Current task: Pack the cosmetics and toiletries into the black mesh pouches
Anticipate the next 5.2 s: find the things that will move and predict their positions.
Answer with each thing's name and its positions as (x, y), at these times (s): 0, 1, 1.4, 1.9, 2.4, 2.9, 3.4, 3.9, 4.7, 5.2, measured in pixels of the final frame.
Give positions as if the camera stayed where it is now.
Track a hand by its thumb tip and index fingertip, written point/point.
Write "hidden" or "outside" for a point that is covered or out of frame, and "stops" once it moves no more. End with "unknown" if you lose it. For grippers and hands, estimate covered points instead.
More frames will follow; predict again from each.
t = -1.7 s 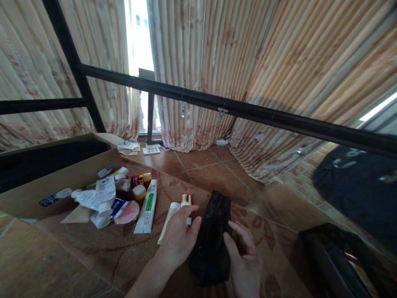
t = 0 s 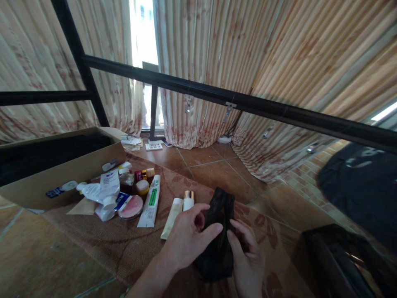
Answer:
pale gold tube with white cap: (172, 217) (172, 217) (172, 217) (172, 217) (172, 217) (172, 217) (177, 219) (177, 209) (195, 210) (195, 211)
left hand: (218, 225)/(213, 210) (211, 229)/(212, 215) (200, 222)/(205, 208) (193, 220)/(199, 212) (205, 220)/(202, 215) (206, 212)/(203, 212) (176, 215)/(174, 209) (176, 216)/(174, 210) (194, 207)/(202, 198) (190, 202)/(199, 193)
right hand: (231, 232)/(230, 223) (233, 232)/(231, 224) (240, 235)/(235, 225) (253, 243)/(243, 231) (250, 237)/(243, 230) (245, 232)/(238, 234) (245, 232)/(238, 234) (243, 231)/(238, 232) stops

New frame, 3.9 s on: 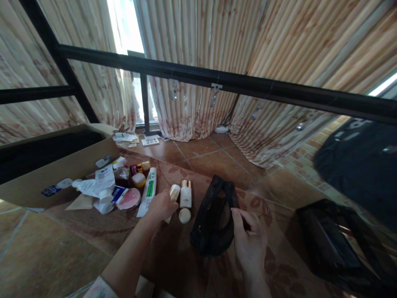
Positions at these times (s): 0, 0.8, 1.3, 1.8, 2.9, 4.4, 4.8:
pale gold tube with white cap: (173, 198) (182, 194) (180, 196) (180, 195) (169, 192) stops
left hand: (173, 204)/(171, 199) (185, 192)/(194, 183) (181, 189)/(191, 180) (179, 192)/(191, 179) (186, 185)/(181, 186) stops

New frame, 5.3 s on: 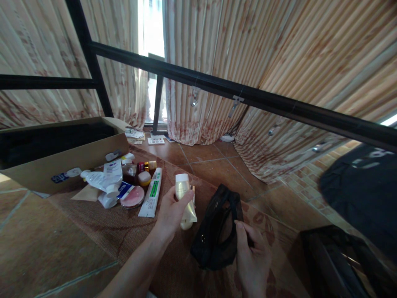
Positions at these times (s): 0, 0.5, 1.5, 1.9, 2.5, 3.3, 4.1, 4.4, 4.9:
pale gold tube with white cap: (185, 199) (185, 199) (186, 199) (190, 199) (193, 200) (194, 199) (195, 197) stops
left hand: (196, 189)/(191, 192) (196, 190)/(191, 193) (196, 190)/(191, 192) (199, 195)/(194, 188) (193, 201)/(198, 185) (194, 200)/(199, 183) (197, 199)/(198, 179) stops

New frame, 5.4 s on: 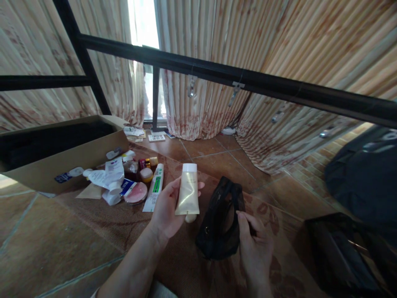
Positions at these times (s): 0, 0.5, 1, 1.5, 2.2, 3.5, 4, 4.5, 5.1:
pale gold tube with white cap: (188, 190) (189, 191) (191, 192) (189, 191) (186, 192) (183, 197) (185, 198) (186, 199) (193, 204)
left hand: (184, 180)/(195, 176) (184, 182)/(195, 178) (185, 184)/(193, 182) (194, 187)/(193, 183) (185, 182)/(193, 182) (188, 187)/(194, 177) (189, 186)/(196, 178) (190, 186)/(196, 177) (196, 186)/(204, 184)

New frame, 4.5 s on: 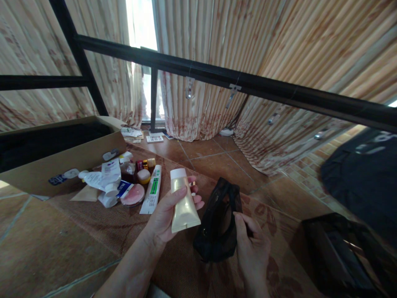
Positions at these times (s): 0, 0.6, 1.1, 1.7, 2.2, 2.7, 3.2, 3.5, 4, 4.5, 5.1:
pale gold tube with white cap: (183, 201) (190, 206) (189, 208) (189, 205) (190, 206) (190, 207) (189, 209) (189, 209) (190, 210) (188, 210) (186, 210)
left hand: (188, 188)/(193, 179) (193, 188)/(201, 186) (198, 193)/(197, 195) (191, 183)/(197, 196) (188, 185)/(199, 193) (187, 185)/(198, 192) (186, 184)/(197, 192) (186, 184)/(197, 192) (186, 184)/(196, 193) (184, 183)/(195, 194) (185, 183)/(190, 195)

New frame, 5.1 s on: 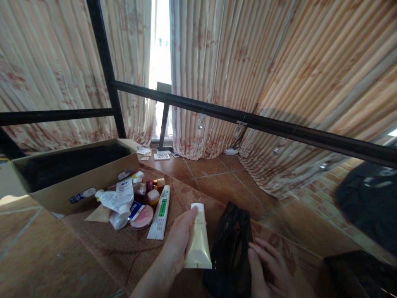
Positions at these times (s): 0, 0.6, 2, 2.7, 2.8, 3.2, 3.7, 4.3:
small black mesh pouch: (230, 251) (231, 254) (233, 254) (231, 254) (232, 254) (232, 254) (236, 259) (236, 259)
pale gold tube with white cap: (198, 238) (199, 240) (209, 236) (212, 228) (212, 228) (215, 227) (240, 242) (275, 259)
left hand: (197, 208)/(201, 220) (198, 214)/(199, 222) (193, 209)/(197, 218) (197, 209)/(196, 220) (197, 209)/(196, 219) (197, 209)/(197, 220) (220, 226)/(219, 225) (225, 225)/(224, 218)
right hand: (252, 252)/(250, 248) (255, 250)/(252, 246) (252, 248)/(249, 244) (253, 248)/(248, 244) (253, 248)/(249, 244) (254, 249)/(249, 245) (260, 255)/(252, 254) (311, 273)/(298, 282)

